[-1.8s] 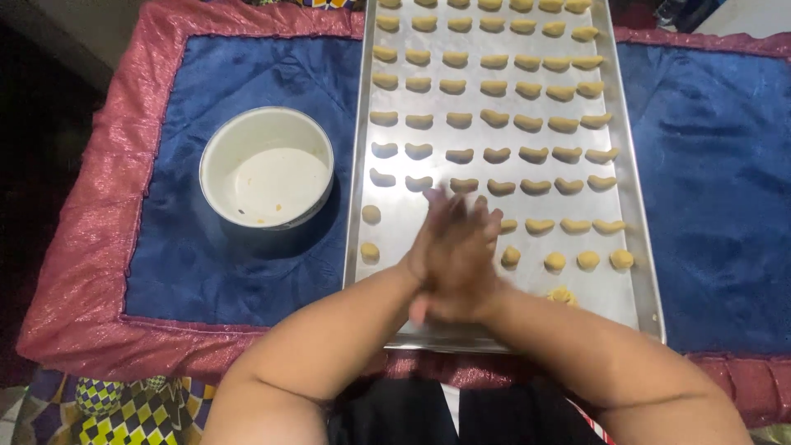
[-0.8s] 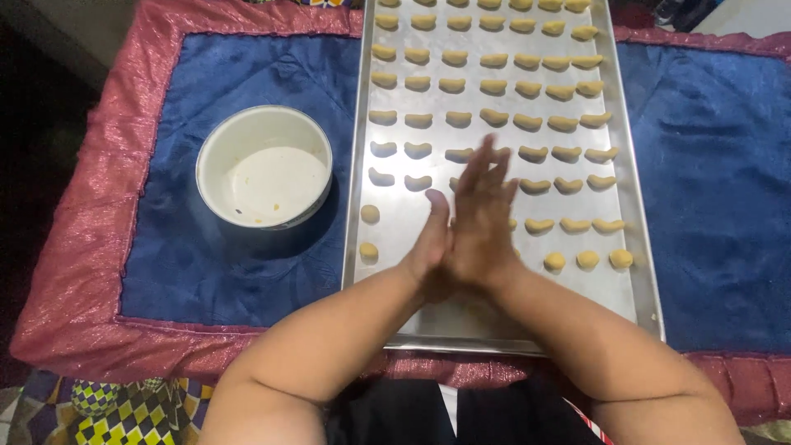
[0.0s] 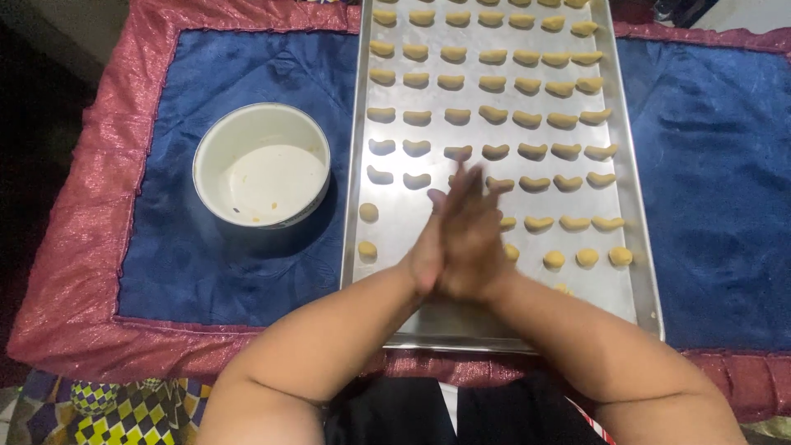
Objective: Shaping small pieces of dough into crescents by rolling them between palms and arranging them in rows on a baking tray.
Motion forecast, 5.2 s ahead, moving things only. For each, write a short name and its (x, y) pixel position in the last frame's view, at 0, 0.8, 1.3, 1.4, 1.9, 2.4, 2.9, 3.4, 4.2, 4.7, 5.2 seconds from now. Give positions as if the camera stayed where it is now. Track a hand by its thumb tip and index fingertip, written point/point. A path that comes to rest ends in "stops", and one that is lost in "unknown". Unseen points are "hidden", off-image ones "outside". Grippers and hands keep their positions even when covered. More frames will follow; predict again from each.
left hand: (413, 295)/(465, 174) (426, 181)/(486, 184) (395, 172)/(457, 177) (396, 176)/(482, 172) (429, 191)/(493, 205) (416, 183)/(476, 189) (390, 179)/(464, 172) (399, 175)/(482, 170) (392, 176)/(477, 174) (408, 182)/(493, 187) (435, 208)/(482, 175)
right hand: (424, 278)/(460, 170) (412, 321)/(418, 200) (412, 330)/(410, 223) (435, 242)/(462, 167) (429, 205)/(485, 152) (405, 320)/(438, 196) (410, 307)/(433, 198) (446, 234)/(486, 150) (435, 244)/(472, 162) (443, 247)/(492, 148) (428, 284)/(464, 168)

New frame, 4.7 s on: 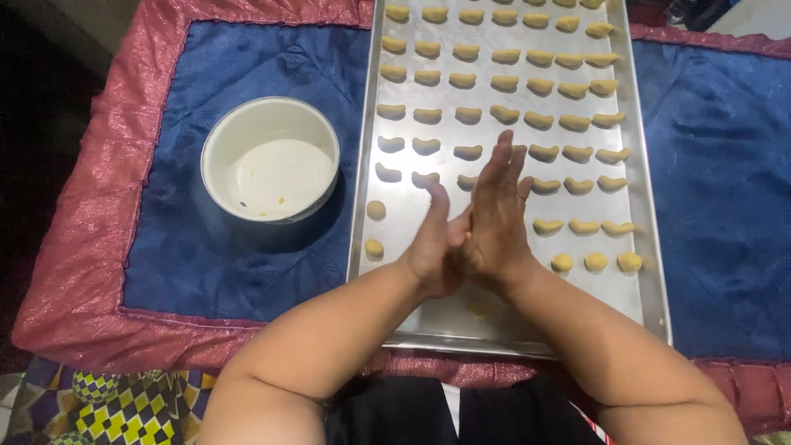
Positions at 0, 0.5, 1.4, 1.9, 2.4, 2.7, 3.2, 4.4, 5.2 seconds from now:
left hand: (415, 180)/(499, 186) (441, 207)/(489, 174) (425, 172)/(488, 186) (397, 176)/(487, 185) (392, 173)/(472, 162) (401, 171)/(474, 182) (396, 175)/(476, 175) (399, 184)/(472, 177) (404, 182)/(481, 185)
right hand: (448, 246)/(500, 146) (433, 283)/(471, 167) (413, 330)/(440, 210) (410, 279)/(437, 187) (442, 235)/(482, 160) (420, 328)/(437, 206) (422, 302)/(448, 193) (407, 330)/(423, 216) (411, 357)/(421, 230)

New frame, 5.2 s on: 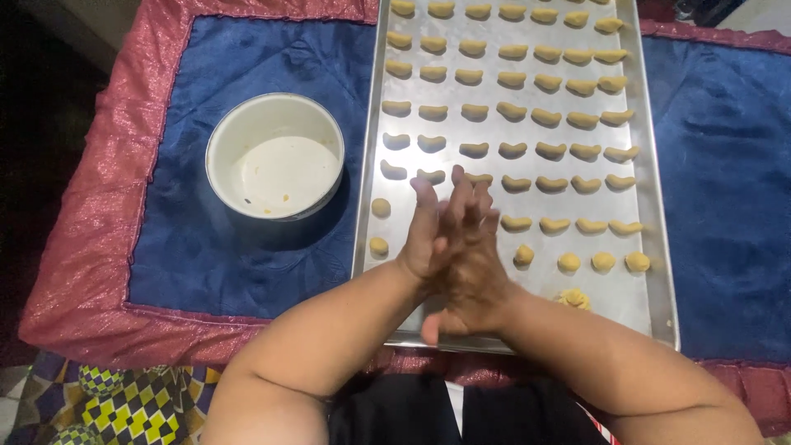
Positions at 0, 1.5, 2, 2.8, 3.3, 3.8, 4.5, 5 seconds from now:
small yellow dough piece: hidden (444, 215) (436, 216) (427, 218) (429, 221) (423, 220) hidden hidden
small yellow dough piece: (381, 208) (381, 208) (381, 208) (381, 208) (381, 208) (381, 208) (403, 220) (419, 229)
left hand: (410, 179)/(487, 185) (379, 165)/(448, 150) (474, 175)/(448, 163) (390, 139)/(385, 128) (389, 139)/(380, 122) (391, 144)/(381, 122) (393, 140)/(382, 123) (384, 160)/(443, 166)
right hand: (415, 354)/(429, 227) (445, 224)/(444, 209) (446, 227)/(438, 226) (439, 220)/(433, 214) (451, 218)/(442, 204) (433, 223)/(430, 216) (388, 225)/(392, 215) (418, 230)/(419, 210)

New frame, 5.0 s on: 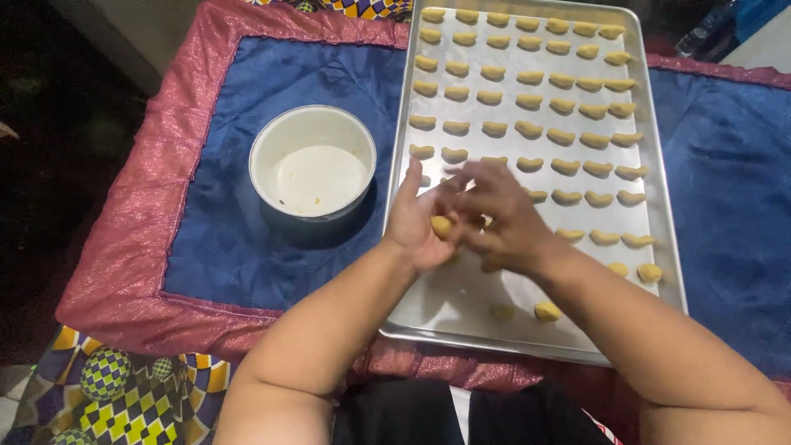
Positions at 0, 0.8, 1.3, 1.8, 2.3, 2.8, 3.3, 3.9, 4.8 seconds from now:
small yellow dough piece: (441, 227) hidden hidden (489, 230) hidden hidden hidden hidden hidden
left hand: (410, 163)/(464, 172) (445, 178)/(505, 187) (454, 175)/(506, 183) (439, 174)/(518, 180) (481, 187)/(534, 161) (460, 184)/(487, 189) (442, 168)/(522, 176) (474, 260)/(512, 170) (451, 178)/(507, 185)
right hand: (442, 225)/(443, 208) (463, 211)/(514, 149) (438, 311)/(474, 193) (472, 218)/(514, 160) (467, 218)/(521, 158) (443, 318)/(462, 212) (462, 262)/(493, 179) (461, 277)/(499, 175) (448, 319)/(471, 207)

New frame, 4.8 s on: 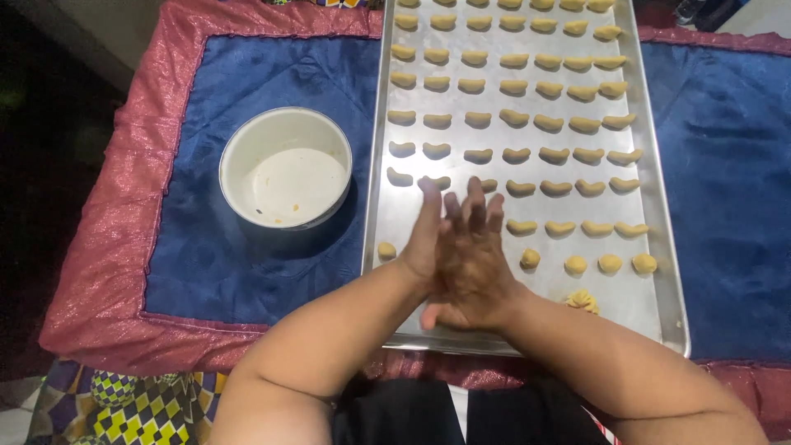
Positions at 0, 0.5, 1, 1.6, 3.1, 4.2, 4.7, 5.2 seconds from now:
left hand: (416, 186)/(483, 186) (404, 177)/(491, 164) (417, 180)/(492, 176) (433, 182)/(499, 183) (413, 182)/(486, 173) (423, 181)/(482, 185) (403, 184)/(488, 174) (401, 194)/(476, 173)
right hand: (420, 336)/(435, 220) (443, 271)/(471, 182) (458, 243)/(507, 151) (421, 335)/(439, 217) (458, 247)/(497, 153) (425, 339)/(442, 220) (430, 305)/(459, 202) (459, 249)/(516, 152)

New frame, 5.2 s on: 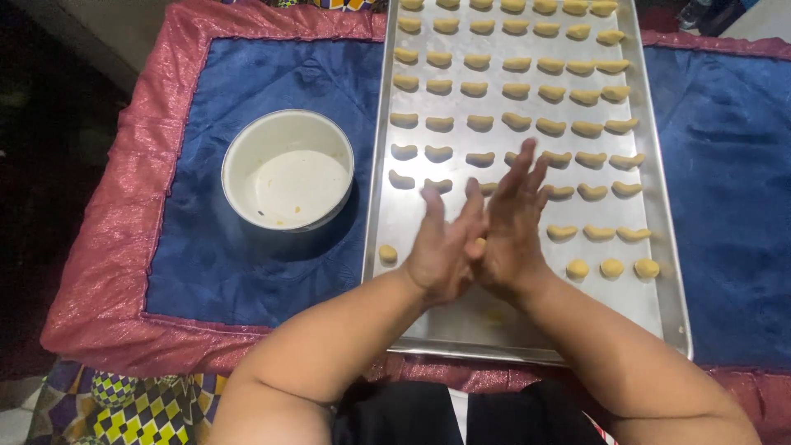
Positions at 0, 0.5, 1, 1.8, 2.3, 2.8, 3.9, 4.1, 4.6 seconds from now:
small yellow dough piece: (480, 244) hidden hidden hidden (468, 245) (453, 236) (448, 216) (425, 229) (398, 219)
left hand: (403, 196)/(477, 176) (434, 183)/(517, 168) (414, 193)/(492, 182) (418, 201)/(488, 177) (406, 193)/(488, 172) (393, 174)/(454, 168) (415, 133)/(413, 123) (404, 133)/(401, 124) (397, 130)/(397, 129)
right hand: (460, 250)/(517, 154) (451, 267)/(506, 162) (433, 351)/(448, 225) (434, 335)/(455, 224) (471, 268)/(498, 157) (448, 260)/(456, 232) (454, 219)/(455, 204) (438, 236)/(434, 222) (413, 223)/(415, 220)

